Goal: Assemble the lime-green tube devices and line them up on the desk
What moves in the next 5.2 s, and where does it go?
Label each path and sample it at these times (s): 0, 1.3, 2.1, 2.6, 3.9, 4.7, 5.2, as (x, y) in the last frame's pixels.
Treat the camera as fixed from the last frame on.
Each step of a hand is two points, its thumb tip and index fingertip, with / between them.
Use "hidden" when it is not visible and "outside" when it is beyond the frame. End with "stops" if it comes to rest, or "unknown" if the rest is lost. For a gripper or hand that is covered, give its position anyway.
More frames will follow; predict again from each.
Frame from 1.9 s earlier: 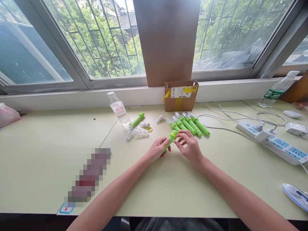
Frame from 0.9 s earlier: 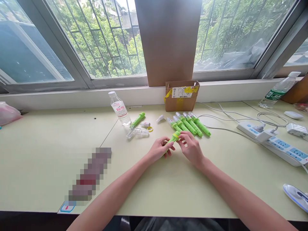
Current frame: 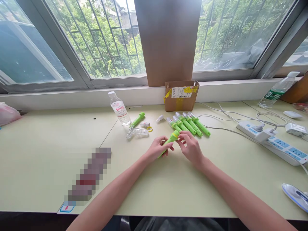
lime-green tube with yellow ring: (169, 142) (170, 141) (168, 143) (168, 144) (165, 138) (160, 135) (158, 135)
left hand: (174, 143)/(170, 145) (174, 142)/(172, 144) (170, 138)/(172, 145) (171, 138)/(172, 145) (164, 142)/(165, 131) (161, 140)/(157, 133) (159, 139)/(155, 137)
right hand: (178, 140)/(178, 140) (178, 140)/(179, 140) (176, 141)/(177, 139) (179, 140)/(178, 142) (177, 139)/(174, 133) (167, 123)/(163, 122) (163, 122)/(156, 118)

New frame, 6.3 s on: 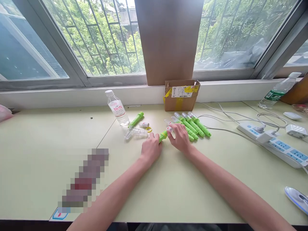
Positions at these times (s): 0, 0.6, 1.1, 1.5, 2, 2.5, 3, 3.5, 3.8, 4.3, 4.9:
lime-green tube with yellow ring: (161, 138) (162, 140) (163, 140) (159, 141) (158, 141) (158, 142) stops
small white insert with red button: (169, 129) (177, 132) (176, 134) (172, 138) (171, 139) (172, 142) (171, 142) (172, 142) (172, 142) (172, 142) (171, 145)
left hand: (160, 142)/(158, 140) (161, 143)/(160, 142) (160, 143)/(160, 142) (157, 143)/(157, 142) (156, 143)/(156, 143) (157, 144)/(157, 144) (157, 144)/(157, 144) (157, 144)/(157, 144) (157, 144)/(157, 144) (157, 144)/(158, 145) (156, 147)/(157, 147)
right hand: (169, 130)/(169, 127) (176, 131)/(178, 130) (173, 133)/(175, 134) (168, 141)/(168, 138) (166, 143)/(166, 141) (166, 140)/(170, 146) (165, 144)/(167, 143) (165, 145)/(167, 143) (165, 145)/(167, 142) (164, 145)/(167, 141) (163, 149)/(165, 142)

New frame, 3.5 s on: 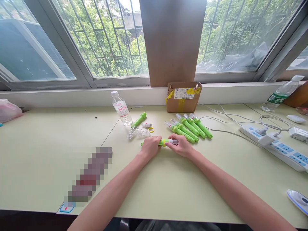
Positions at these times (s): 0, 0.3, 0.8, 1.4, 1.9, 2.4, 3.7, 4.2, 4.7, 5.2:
lime-green tube with yellow ring: (160, 142) (160, 142) (160, 142) (160, 144) (158, 144) (159, 144) (150, 134) (144, 132) (149, 134) (154, 136)
small white insert with red button: (173, 142) (173, 142) (173, 142) (172, 145) (171, 145) (170, 144) (151, 123) (144, 121) (151, 123) (163, 132)
clear plastic cap tube: (142, 133) (142, 133) (142, 133) (142, 133) (142, 133) (142, 133) (142, 133) (152, 137) (161, 141) (175, 132)
left hand: (158, 144)/(159, 144) (158, 144)/(159, 144) (158, 144)/(159, 145) (158, 147)/(159, 147) (156, 146)/(157, 147) (158, 145)/(157, 147) (157, 132)/(154, 138) (152, 130)/(152, 130) (155, 132)/(152, 138) (154, 138)/(153, 140)
right hand: (166, 145)/(168, 143) (166, 145)/(168, 142) (166, 145)/(168, 141) (164, 149)/(166, 142) (167, 148)/(169, 146) (165, 144)/(170, 147) (159, 145)/(157, 142) (148, 144)/(147, 140) (163, 151)/(159, 151) (180, 139)/(179, 140)

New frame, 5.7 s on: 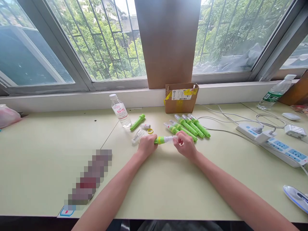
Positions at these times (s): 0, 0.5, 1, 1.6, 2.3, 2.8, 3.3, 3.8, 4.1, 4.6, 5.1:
lime-green tube with yellow ring: (156, 141) (160, 145) (162, 147) (164, 139) (164, 142) stops
small white insert with red button: (168, 139) (170, 146) hidden hidden hidden hidden hidden hidden hidden hidden hidden
clear plastic cap tube: (172, 139) (171, 146) (172, 149) (174, 143) stops
left hand: (154, 143)/(155, 143) (156, 147)/(158, 147) (159, 147)/(161, 147) (157, 139)/(162, 135) (162, 142)/(162, 141) (163, 144)/(164, 143) (165, 145)/(166, 142) (165, 144)/(168, 141) (164, 144)/(166, 140) (161, 142)/(164, 142) (159, 140)/(164, 140)
right hand: (175, 139)/(180, 144) (167, 150)/(167, 143) (167, 150)/(166, 144) (170, 144)/(170, 138) (170, 146)/(171, 141) stops

